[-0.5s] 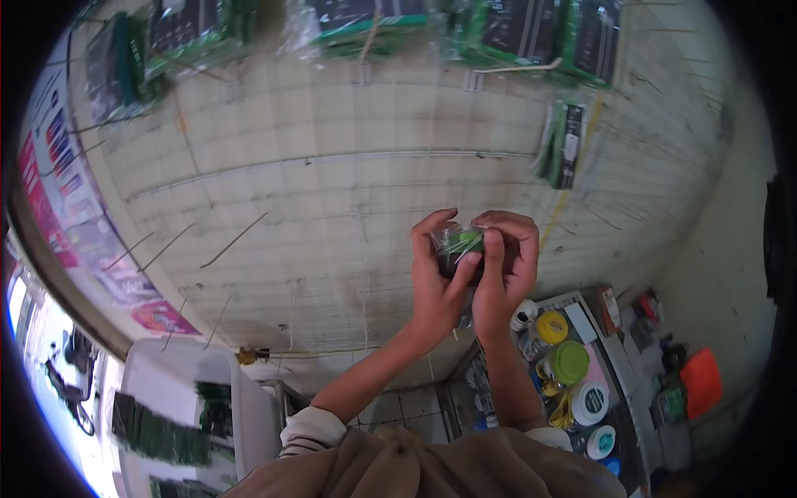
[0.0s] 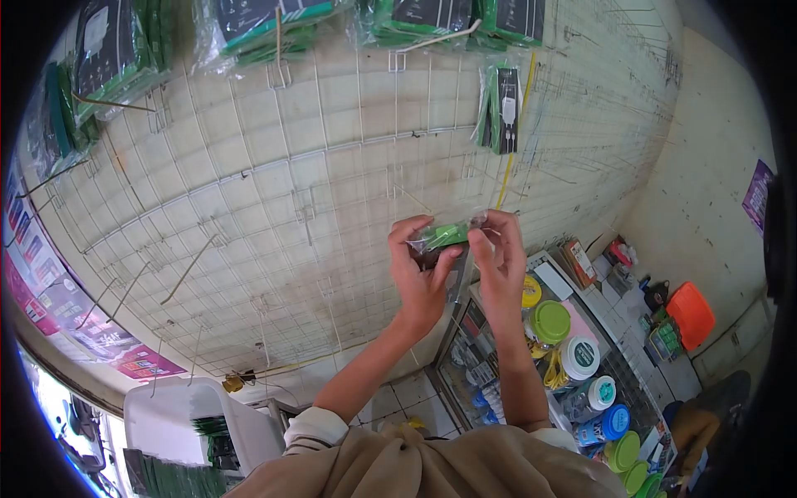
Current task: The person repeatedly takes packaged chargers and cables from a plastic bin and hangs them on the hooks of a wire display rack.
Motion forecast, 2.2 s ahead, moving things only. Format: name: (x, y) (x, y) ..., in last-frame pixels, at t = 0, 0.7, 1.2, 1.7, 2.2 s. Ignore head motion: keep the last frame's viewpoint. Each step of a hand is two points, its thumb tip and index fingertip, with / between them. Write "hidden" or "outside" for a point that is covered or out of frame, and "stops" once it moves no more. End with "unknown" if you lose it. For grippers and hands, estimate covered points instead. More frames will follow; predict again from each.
black and green packaged charger: (448, 249) (515, 256) (535, 236) (567, 134) (562, 114)
left hand: (458, 243)/(419, 218) (515, 230)/(508, 206) (537, 171)/(527, 162) (577, 65)/(559, 56) (562, 43)/(545, 38)
right hand: (469, 235)/(479, 222) (535, 210)/(545, 209) (565, 166)/(580, 159) (579, 63)/(577, 64) (567, 45)/(565, 49)

